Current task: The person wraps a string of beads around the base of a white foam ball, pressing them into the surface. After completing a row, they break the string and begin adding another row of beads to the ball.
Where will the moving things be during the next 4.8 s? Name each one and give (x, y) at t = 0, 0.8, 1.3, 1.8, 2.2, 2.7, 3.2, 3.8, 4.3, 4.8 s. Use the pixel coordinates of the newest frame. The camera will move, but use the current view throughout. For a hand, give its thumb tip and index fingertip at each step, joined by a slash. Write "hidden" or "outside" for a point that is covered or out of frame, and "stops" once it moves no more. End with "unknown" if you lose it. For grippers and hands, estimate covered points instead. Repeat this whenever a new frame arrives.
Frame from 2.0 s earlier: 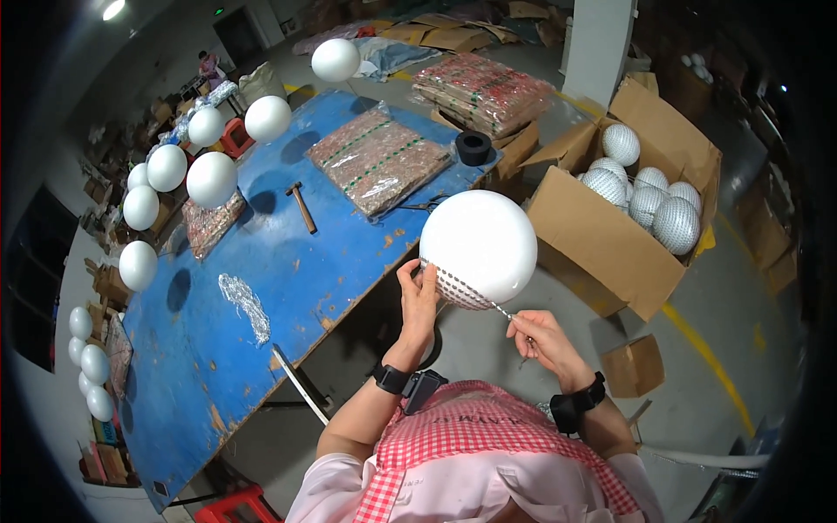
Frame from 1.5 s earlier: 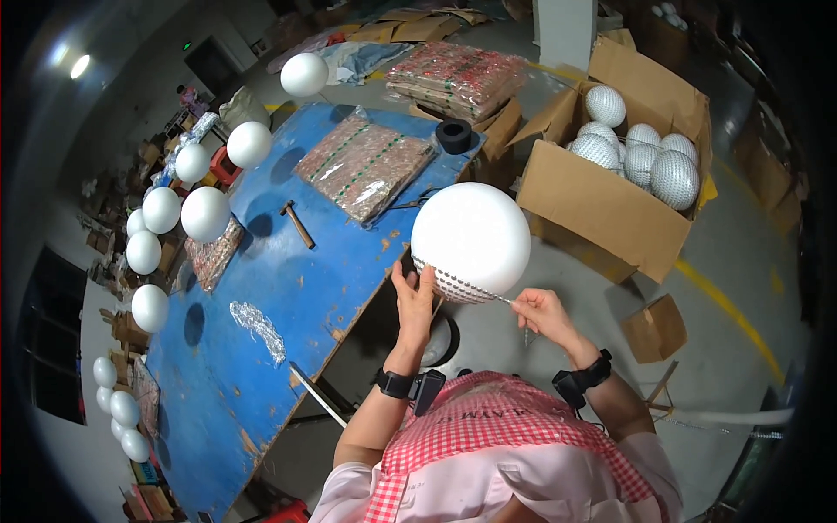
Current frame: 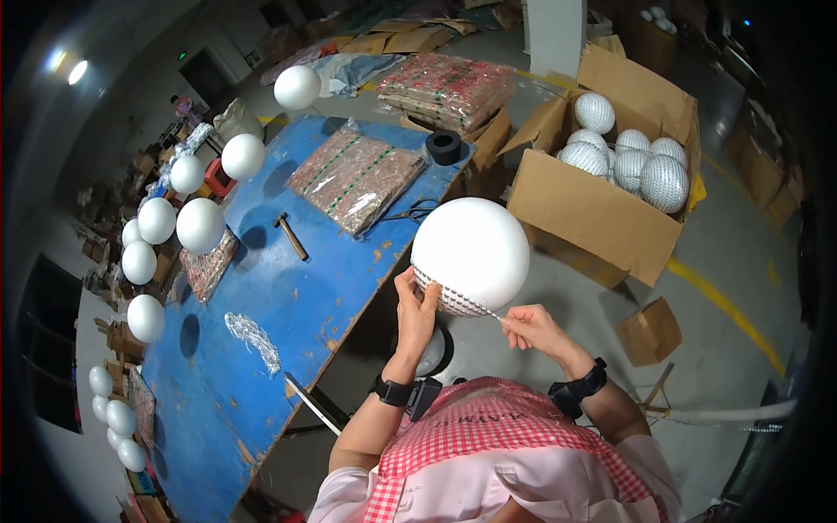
large white foam ball with beaded rows: (469, 256) (459, 251) (463, 258) (459, 254) (457, 253) (448, 251) (443, 250) (439, 250) stops
left hand: (435, 284)/(415, 271) (462, 302)/(411, 269) (432, 288)/(406, 265) (418, 280)/(400, 267) (432, 285)/(407, 263) (393, 273)/(399, 263) (423, 285)/(392, 265) (417, 285)/(384, 263) (426, 286)/(391, 264) (414, 278)/(390, 261)
right hand: (503, 322)/(508, 338) (506, 319)/(510, 333) (509, 327)/(511, 340) (508, 324)/(508, 338) (502, 326)/(504, 340) (495, 320)/(497, 335) (504, 313)/(496, 311) (503, 309)/(499, 312) (488, 314)/(488, 320) (479, 300)/(479, 306)

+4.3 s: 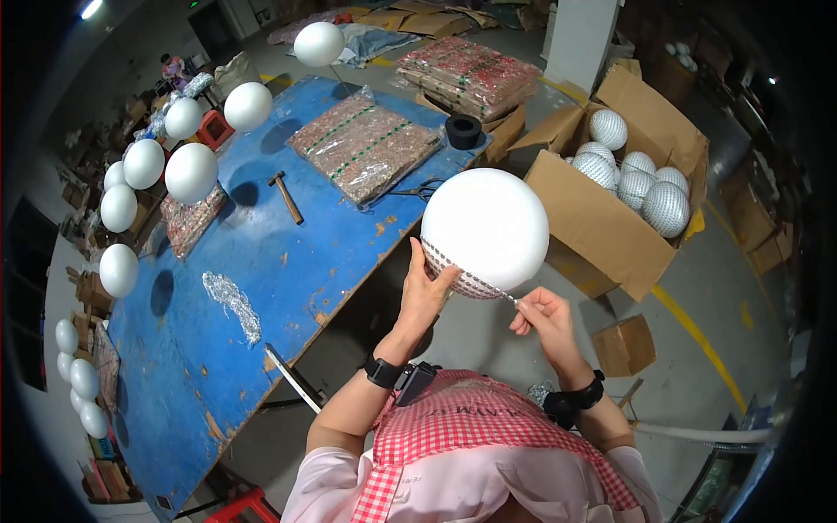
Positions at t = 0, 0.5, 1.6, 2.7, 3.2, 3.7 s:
left hand: (459, 268)/(416, 239) (449, 258)/(414, 237) (426, 251)/(408, 225) (538, 303)/(518, 261) (595, 342)/(587, 303) (738, 451)/(752, 429)
right hand: (520, 305)/(518, 311) (509, 290)/(508, 295) (500, 305)/(513, 315) unknown

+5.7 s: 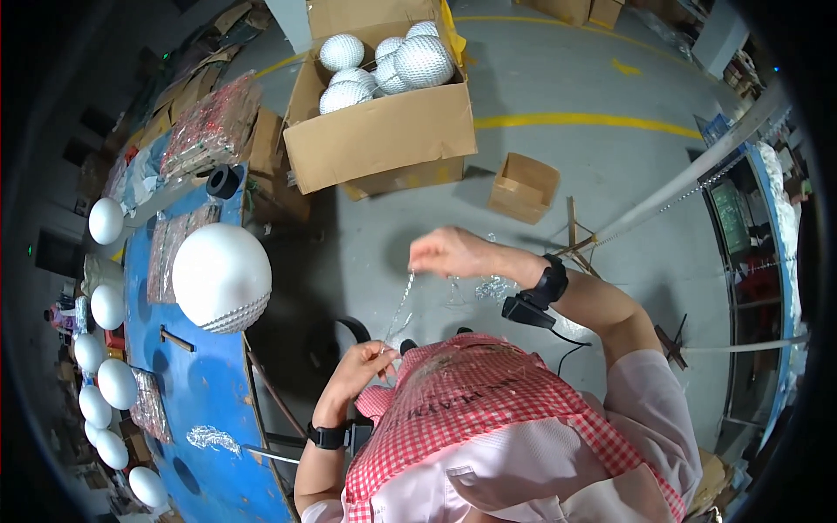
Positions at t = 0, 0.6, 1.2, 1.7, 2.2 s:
silver bead string: (403, 301) (449, 276) (360, 319) (340, 306) (337, 336)
left hand: (395, 354)/(398, 362) (377, 363)/(386, 376) (318, 393)/(328, 396) (267, 377)/(277, 379) (320, 328)/(330, 323)
right hand: (415, 271)/(419, 273) (378, 346)/(364, 333) (392, 269)/(398, 277) (411, 226)/(415, 236) (320, 332)/(316, 330)

